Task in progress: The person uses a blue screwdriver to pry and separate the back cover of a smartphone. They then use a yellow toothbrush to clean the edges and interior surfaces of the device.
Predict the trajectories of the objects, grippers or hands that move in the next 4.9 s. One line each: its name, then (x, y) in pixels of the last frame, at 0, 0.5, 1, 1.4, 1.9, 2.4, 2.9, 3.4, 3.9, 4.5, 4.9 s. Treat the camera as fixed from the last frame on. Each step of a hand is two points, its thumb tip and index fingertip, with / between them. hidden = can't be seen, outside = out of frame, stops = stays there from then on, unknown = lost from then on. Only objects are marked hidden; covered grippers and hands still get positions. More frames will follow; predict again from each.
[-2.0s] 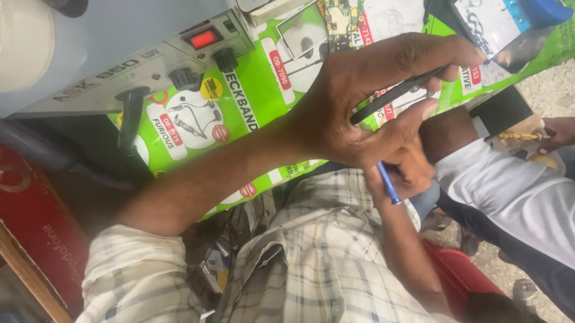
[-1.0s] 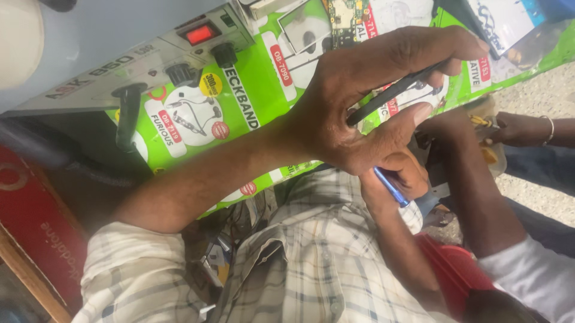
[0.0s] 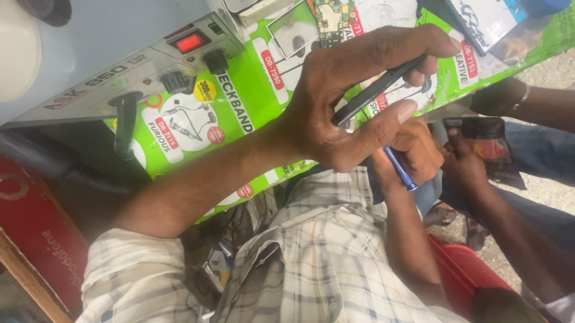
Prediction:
black and silver smartphone: (377, 89) (379, 82) (367, 78) (344, 55) (339, 55) (338, 64) (338, 61) (338, 71) (338, 80) (334, 91) (336, 93)
blue screwdriver: (394, 160) (396, 155) (401, 151) (423, 136) (412, 139) (424, 120) (422, 133) (417, 128) (427, 156) (412, 156) (408, 152)
left hand: (401, 102)/(430, 52) (399, 95)/(430, 46) (391, 80)/(419, 34) (371, 46)/(382, 5) (357, 27)/(361, 6) (360, 24)/(359, 13) (350, 12)/(350, 16) (350, 18)/(351, 18) (346, 19)/(333, 17) (346, 26)/(333, 25) (346, 20)/(336, 25)
right hand: (367, 131)/(385, 139) (372, 107)/(390, 126) (386, 107)/(397, 120) (411, 104)/(421, 109) (378, 98)/(397, 103) (398, 86)/(420, 92) (385, 111)/(405, 115) (381, 91)/(405, 97) (398, 132)/(420, 131) (382, 145)/(401, 145) (380, 140)/(398, 143)

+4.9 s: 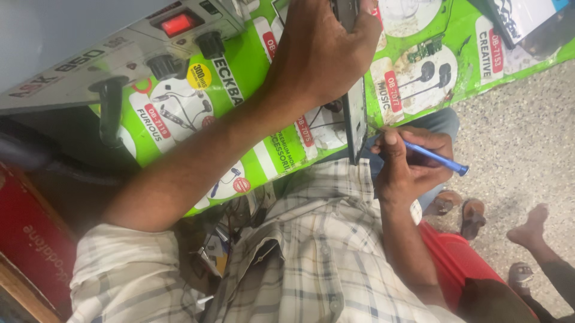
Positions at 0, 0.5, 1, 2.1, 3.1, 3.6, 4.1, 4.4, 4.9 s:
black and silver smartphone: (353, 83) (353, 84) (355, 85) (356, 82) (358, 88) (357, 85) (357, 92) (358, 96) (360, 103)
blue screwdriver: (420, 151) (422, 144) (418, 151) (423, 169) (418, 168) (408, 167) (410, 150) (408, 173) (405, 156)
left hand: outside/(361, 2) (368, 8)/(355, 7) (373, 5)/(360, 6) (373, 9)/(356, 15) (371, 9)/(355, 5) (370, 11)/(356, 9) unknown
right hand: (391, 135)/(410, 139) (390, 128)/(408, 132) (387, 127)/(407, 129) (403, 148)/(415, 151) (391, 139)/(411, 147) (381, 137)/(400, 148) (382, 122)/(399, 136) (381, 144)/(400, 156) (379, 123)/(397, 134)

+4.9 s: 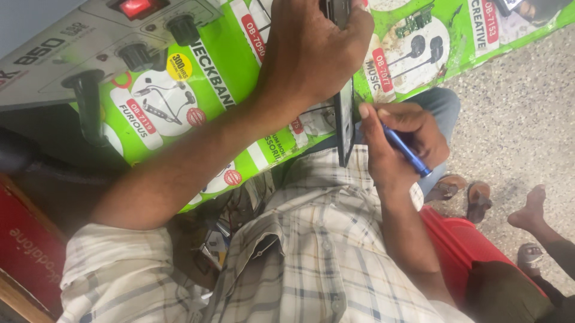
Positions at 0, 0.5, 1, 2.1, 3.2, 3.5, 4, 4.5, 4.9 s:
black and silver smartphone: (344, 86) (342, 87) (340, 88) (379, 88) (375, 102) (376, 108) (374, 106) (373, 113) (370, 108)
blue screwdriver: (395, 140) (413, 94) (420, 135) (427, 132) (429, 127) (429, 123) (424, 124) (418, 132) (415, 131)
right hand: (367, 107)/(387, 118) (376, 64)/(393, 76) (379, 115)/(395, 124) (403, 100)/(415, 108) (400, 100)/(412, 110) (401, 98)/(407, 112) (398, 109)/(409, 105) (393, 108)/(402, 109) (385, 109)/(397, 114)

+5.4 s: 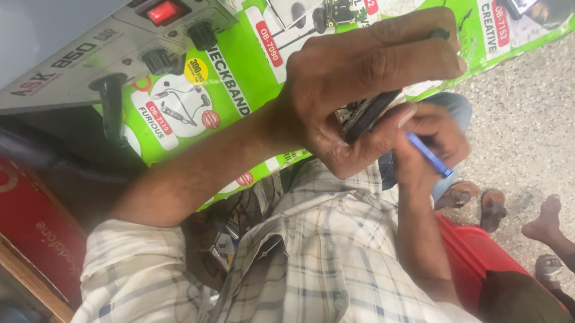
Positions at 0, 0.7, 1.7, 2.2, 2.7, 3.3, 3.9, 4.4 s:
black and silver smartphone: (377, 103) (378, 94) (375, 83) (373, 95) (370, 102) (371, 106) (382, 116) (400, 119)
blue screwdriver: (420, 145) (421, 140) (428, 137) (420, 142) (386, 169) (392, 170) (415, 154) (430, 153)
left hand: (397, 98)/(438, 61) (400, 97)/(437, 51) (393, 78)/(427, 29) (396, 97)/(434, 54) (396, 106)/(431, 63) (393, 99)/(431, 64) (376, 188)/(373, 169) (395, 186)/(388, 189)
right hand: (390, 119)/(401, 128) (390, 117)/(406, 119) (391, 109)/(404, 116) (383, 120)/(396, 124) (358, 145)/(372, 153) (357, 143)/(376, 153) (380, 122)/(396, 131) (388, 130)/(399, 134)

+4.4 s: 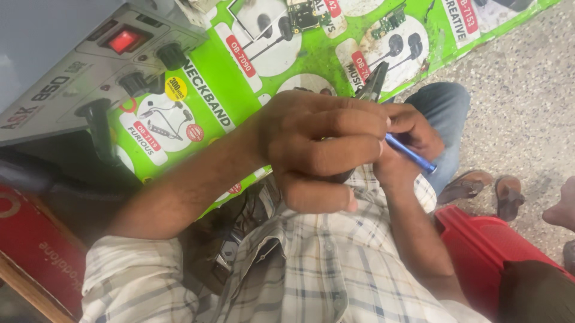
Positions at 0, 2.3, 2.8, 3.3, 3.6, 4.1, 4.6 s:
black and silver smartphone: (355, 117) (307, 60) (305, 56) (305, 55) (300, 50) (302, 49) (313, 60)
blue screwdriver: (401, 146) outside stops
yellow toothbrush: hidden hidden hidden outside (444, 35) (397, 94) (411, 143)
left hand: (362, 180)/(344, 183) (323, 42)/outside (318, 46)/(293, 10) (306, 35)/outside (300, 35)/outside (294, 28)/outside (242, 5)/outside
right hand: (371, 127)/(384, 130) outside outside outside (460, 58)/(452, 47) (415, 115)/(412, 103) (468, 153)/(461, 165)

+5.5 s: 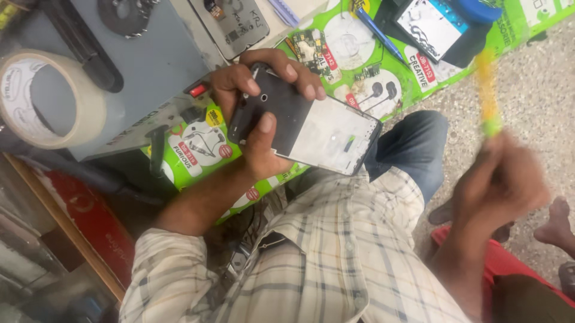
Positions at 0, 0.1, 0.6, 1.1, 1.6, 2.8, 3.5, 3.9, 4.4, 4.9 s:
black and silver smartphone: (304, 122) (303, 121) (302, 124) (303, 125) (305, 111) (303, 115) (306, 119) (309, 120) (313, 122) (327, 140)
yellow toothbrush: (491, 117) (398, 159) (398, 124) (454, 119) (434, 113) (397, 130) (409, 117) (397, 132) (459, 89) (379, 88)
left hand: (270, 117)/(253, 85) (272, 118)/(255, 86) (286, 139)/(257, 120) (280, 136)/(252, 117) (266, 113)/(241, 84) (277, 121)/(250, 95) (284, 128)/(253, 109) (288, 132)/(256, 113) (288, 134)/(257, 115) (326, 161)/(299, 156)
right hand: (485, 140)/(478, 152) (432, 165)/(431, 171) (410, 141)/(409, 136) (462, 133)/(459, 131) (446, 128)/(441, 120) (412, 143)/(412, 128) (420, 135)/(425, 123) (420, 144)/(424, 134) (415, 107)/(420, 100) (368, 84)/(378, 80)

